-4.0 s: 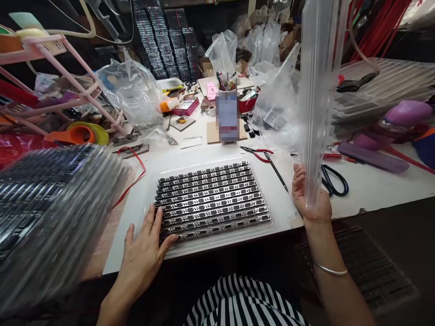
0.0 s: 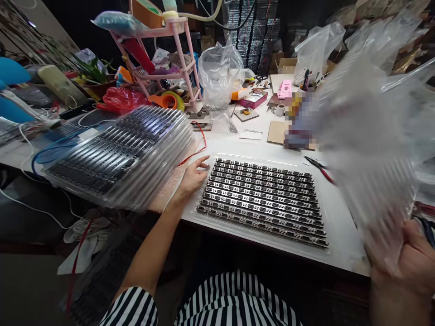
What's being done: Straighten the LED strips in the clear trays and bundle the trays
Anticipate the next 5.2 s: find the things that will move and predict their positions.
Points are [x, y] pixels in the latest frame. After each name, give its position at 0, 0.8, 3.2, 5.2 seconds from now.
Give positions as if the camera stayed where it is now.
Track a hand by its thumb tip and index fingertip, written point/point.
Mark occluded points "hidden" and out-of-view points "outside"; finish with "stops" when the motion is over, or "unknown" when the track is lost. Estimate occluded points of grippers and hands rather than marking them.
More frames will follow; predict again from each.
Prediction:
clear ribbed plastic tray: [370, 158] [260, 200] [268, 204] [268, 197]
set of black LED strips: [262, 199] [262, 199] [267, 198] [268, 193]
left hand: [209, 175]/[210, 157] [210, 167]/[211, 160] [214, 161]/[209, 175] unknown
right hand: [407, 224]/[396, 207] [326, 193]/[322, 190] [325, 192]/[331, 209] [340, 214]/[329, 204]

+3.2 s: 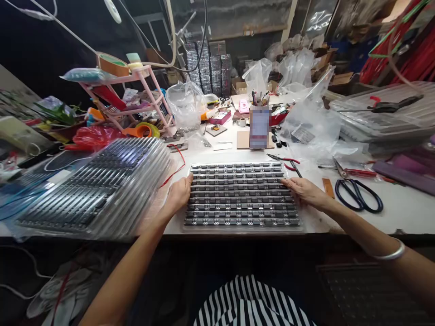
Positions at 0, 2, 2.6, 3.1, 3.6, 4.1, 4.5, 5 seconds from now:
clear ribbed plastic tray: [241, 193] hidden [114, 166] stops
right hand: [281, 177]/[291, 189] [295, 191]/[288, 186] [294, 193]/[288, 188] [292, 193]/[288, 188] [294, 191]/[289, 186] [289, 160]/[285, 160] [285, 163]/[290, 167] [285, 166]/[290, 168]

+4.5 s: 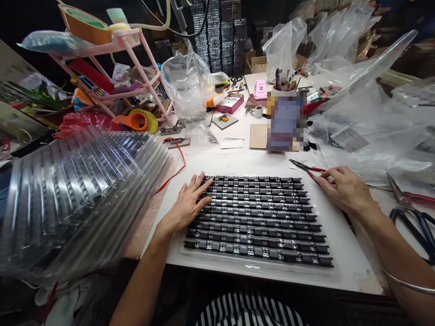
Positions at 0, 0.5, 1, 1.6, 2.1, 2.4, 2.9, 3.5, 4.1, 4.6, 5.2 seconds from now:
flat knife with orange-brown handle: [383, 224] [383, 224] [383, 224] [375, 215] [393, 200] [306, 171] [314, 161] [328, 154] [361, 144] [363, 144] [355, 163]
left hand: [211, 197]/[210, 179] [211, 195]/[206, 176] [208, 191]/[203, 172] [209, 185]/[211, 178] [212, 184]/[217, 180] [210, 184]/[216, 179] [211, 184]/[215, 180] [215, 184]/[218, 180] [214, 182]/[216, 175] [219, 187]/[214, 166] [221, 192]/[220, 170]
right hand: [315, 176]/[320, 180] [314, 179]/[321, 182] [350, 173]/[342, 174] [365, 216]/[379, 224] [380, 201]/[392, 208] [293, 181]/[295, 155] [312, 157]/[303, 160] [319, 154]/[315, 149] [343, 144]/[339, 140] [344, 143]/[338, 140] [344, 160]/[333, 157]

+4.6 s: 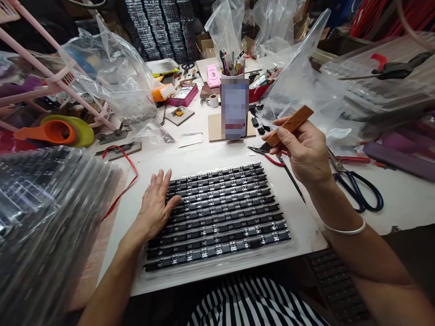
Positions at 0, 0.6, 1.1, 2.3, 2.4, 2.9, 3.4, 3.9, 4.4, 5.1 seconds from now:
flat knife with orange-brown handle: [288, 127] [289, 144] [292, 145] [297, 144] [297, 144] [297, 144] [343, 193] [327, 208] [326, 208] [298, 203]
left hand: [178, 194]/[169, 171] [182, 198]/[177, 174] [176, 193]/[171, 172] [244, 256]/[233, 212] [247, 257]/[235, 212] [240, 259]/[225, 214] [195, 266]/[172, 229] [179, 263]/[150, 230] [178, 261]/[148, 230] [266, 257]/[269, 235]
right hand: [276, 127]/[274, 125] [284, 143]/[277, 141] [283, 146]/[277, 144] [287, 147]/[280, 144] [288, 146]/[281, 144] [287, 146]/[280, 142] [331, 185]/[321, 174] [322, 200]/[314, 191] [320, 200]/[312, 191] [289, 204]/[291, 171]

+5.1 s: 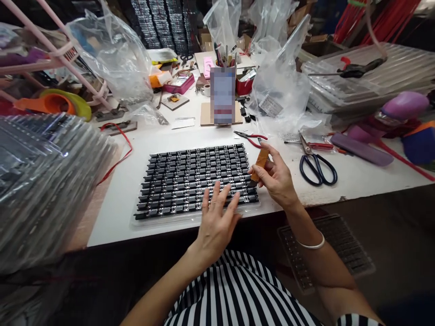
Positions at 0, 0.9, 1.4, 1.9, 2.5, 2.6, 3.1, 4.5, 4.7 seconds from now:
flat knife with orange-brown handle: [260, 165] [248, 166] [249, 166] [248, 166] [244, 170] [243, 171] [264, 169] [263, 179] [263, 180]
left hand: [235, 212]/[238, 193] [243, 209]/[244, 194] [243, 209]/[244, 194] [243, 209]/[244, 194] [243, 212]/[243, 196] [243, 213]/[243, 195] [213, 216]/[210, 195] [156, 242]/[128, 218] [149, 241]/[110, 223]
right hand: [254, 167]/[260, 144] [244, 170]/[244, 148] [244, 170]/[245, 149] [245, 170]/[245, 149] [246, 172]/[248, 153] [244, 174]/[246, 155] [262, 167]/[279, 148] [260, 180]/[276, 161] [260, 180]/[276, 162]

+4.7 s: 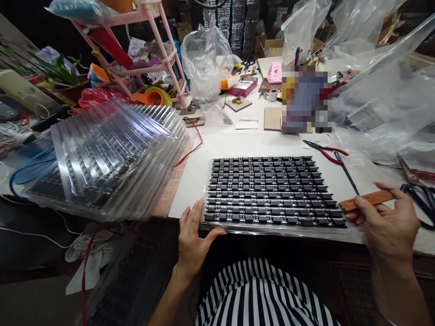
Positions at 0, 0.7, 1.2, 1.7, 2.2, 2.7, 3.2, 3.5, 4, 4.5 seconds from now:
flat knife with orange-brown handle: [366, 200] [365, 199] [364, 199] [365, 200] [365, 199] [374, 187] [370, 193] stops
left hand: [221, 227]/[202, 201] [219, 223]/[199, 201] [217, 218]/[199, 195] [217, 216]/[201, 192] [219, 217]/[209, 192] [222, 213]/[211, 189] [222, 215]/[212, 191] [220, 215]/[214, 194] [232, 232]/[232, 216] unknown
right hand: [349, 199]/[374, 182] [349, 199]/[374, 182] [351, 195]/[374, 182] [357, 194]/[376, 182] [360, 195]/[378, 181] [369, 190]/[379, 171] [327, 194]/[333, 178] [335, 200]/[338, 184] [262, 238]/[255, 226] [354, 207]/[346, 196]

